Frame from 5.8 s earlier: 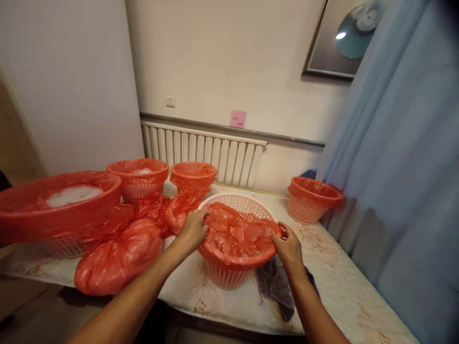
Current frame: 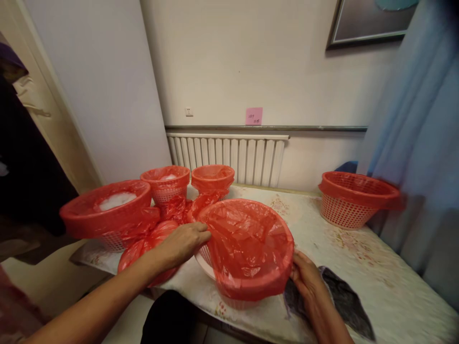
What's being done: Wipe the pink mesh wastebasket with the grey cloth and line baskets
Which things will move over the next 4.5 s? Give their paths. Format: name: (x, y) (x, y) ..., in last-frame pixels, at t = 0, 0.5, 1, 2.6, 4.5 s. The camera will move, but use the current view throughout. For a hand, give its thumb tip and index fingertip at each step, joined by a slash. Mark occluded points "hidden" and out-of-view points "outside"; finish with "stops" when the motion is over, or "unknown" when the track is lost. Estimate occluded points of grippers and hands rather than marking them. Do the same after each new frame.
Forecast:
pink mesh wastebasket: (244, 258) (241, 257) (242, 259) (254, 277) (267, 326)
red plastic bin liner: (248, 247) (242, 247) (243, 248) (254, 266) (268, 318)
left hand: (206, 238)/(202, 248) (187, 252)/(195, 252) (203, 258)/(210, 254) (213, 237)/(215, 215) (226, 281)/(229, 242)
right hand: (287, 252)/(286, 250) (291, 268)/(275, 253) (290, 267)/(276, 253) (289, 334)/(285, 323) unknown

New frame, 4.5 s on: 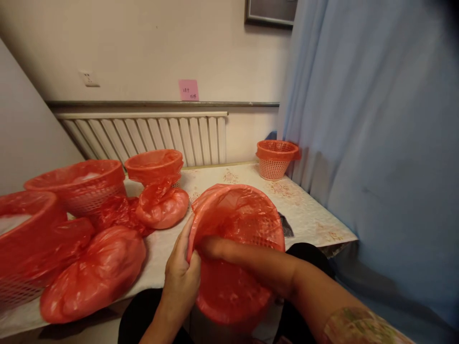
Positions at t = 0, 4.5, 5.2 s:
pink mesh wastebasket: (237, 258) (210, 238) (201, 222)
red plastic bin liner: (237, 253) (210, 234) (200, 210)
left hand: (198, 247)/(193, 216) (170, 232)/(160, 205) unknown

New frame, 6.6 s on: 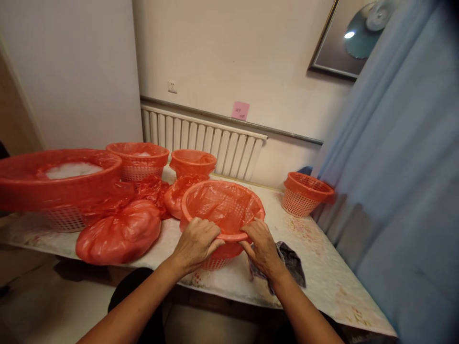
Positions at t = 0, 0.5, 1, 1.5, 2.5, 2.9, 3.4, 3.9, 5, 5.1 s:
left hand: (224, 240)/(215, 239) (224, 240)/(215, 240) (223, 239)/(215, 240) (223, 239)/(219, 233) (230, 240)/(225, 244) (231, 240)/(226, 242) (230, 240)/(226, 242) (229, 241)/(225, 243) (212, 237)/(209, 234) (210, 236)/(208, 233)
right hand: (240, 240)/(240, 233) (241, 238)/(240, 232) (241, 239)/(239, 231) (240, 237)/(238, 228) (237, 243)/(230, 234) (237, 242)/(230, 235) (236, 242)/(231, 235) (236, 242)/(231, 236) (245, 237)/(237, 234) (250, 234)/(242, 231)

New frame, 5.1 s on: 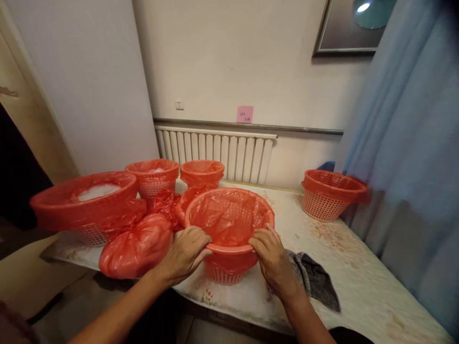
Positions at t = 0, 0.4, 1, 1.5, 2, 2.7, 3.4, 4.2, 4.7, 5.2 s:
pink mesh wastebasket: (229, 236) (236, 237) (238, 236) (241, 235) (239, 232) (237, 233) (235, 235) (235, 233) (237, 235) (238, 231)
red plastic bin liner: (229, 222) (237, 223) (240, 222) stops
left hand: (211, 250)/(211, 247) (236, 254)/(231, 255) (221, 246)/(218, 247) (243, 256)/(237, 259) (230, 245)/(224, 248) (223, 244)/(217, 246) (220, 247)/(215, 248) (221, 247)/(216, 249) (231, 252)/(224, 252) (244, 256)/(237, 258)
right hand: (256, 247)/(247, 244) (271, 249)/(255, 236) (262, 251)/(258, 247) (248, 259)/(242, 251) (278, 241)/(270, 233) (268, 245)/(263, 239) (267, 247)/(261, 242) (276, 243)/(267, 235) (258, 252)/(253, 249) (249, 258)/(242, 250)

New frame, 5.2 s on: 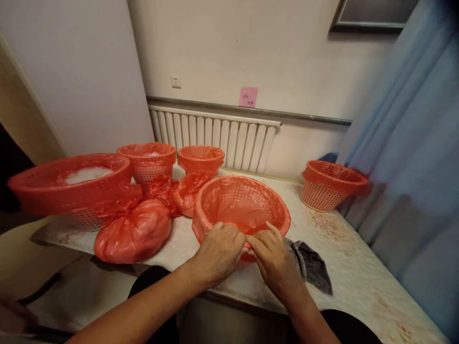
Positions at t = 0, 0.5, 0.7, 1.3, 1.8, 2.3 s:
pink mesh wastebasket: (241, 221) (240, 222) (241, 221) (241, 224) (236, 226) (234, 245)
red plastic bin liner: (242, 209) (242, 210) (242, 209) (243, 212) (236, 221) (234, 241)
left hand: (246, 246)/(239, 248) (227, 236)/(218, 236) (242, 246)/(233, 245) (229, 238)/(220, 238) (232, 262)/(226, 266) (227, 304)/(231, 300)
right hand: (253, 249)/(245, 240) (271, 238)/(264, 230) (252, 252)/(246, 240) (269, 242)/(263, 233) (252, 258)/(248, 264) (254, 299)/(245, 302)

